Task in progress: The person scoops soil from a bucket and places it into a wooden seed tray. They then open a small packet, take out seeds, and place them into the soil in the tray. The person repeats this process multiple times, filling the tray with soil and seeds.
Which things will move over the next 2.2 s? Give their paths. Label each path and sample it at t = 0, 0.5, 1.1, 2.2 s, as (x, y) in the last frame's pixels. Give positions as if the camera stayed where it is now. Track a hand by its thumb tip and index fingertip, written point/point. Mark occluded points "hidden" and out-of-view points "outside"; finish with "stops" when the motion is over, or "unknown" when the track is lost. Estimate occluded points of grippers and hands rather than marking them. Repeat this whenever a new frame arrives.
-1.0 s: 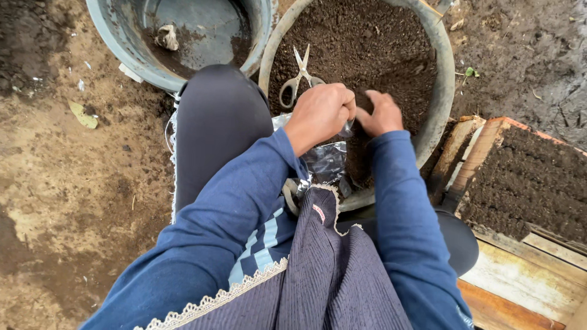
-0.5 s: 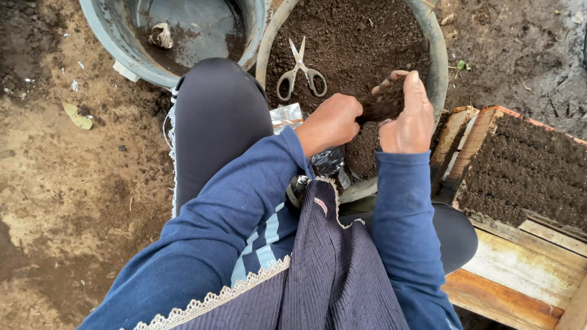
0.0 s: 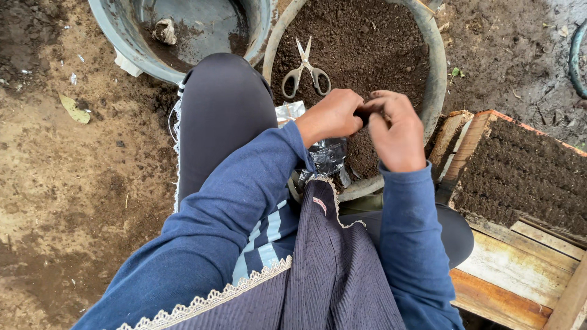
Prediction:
small clear plastic seedling bag of soil: (363, 113) (366, 109) (368, 125) (526, 206)
left hand: (359, 116)/(358, 121) (366, 128)/(361, 115) (373, 143)/(374, 119) (321, 131)/(321, 128)
right hand: (377, 113)/(368, 106) (377, 130)/(384, 102) (431, 80)/(414, 103) (516, 207)/(530, 197)

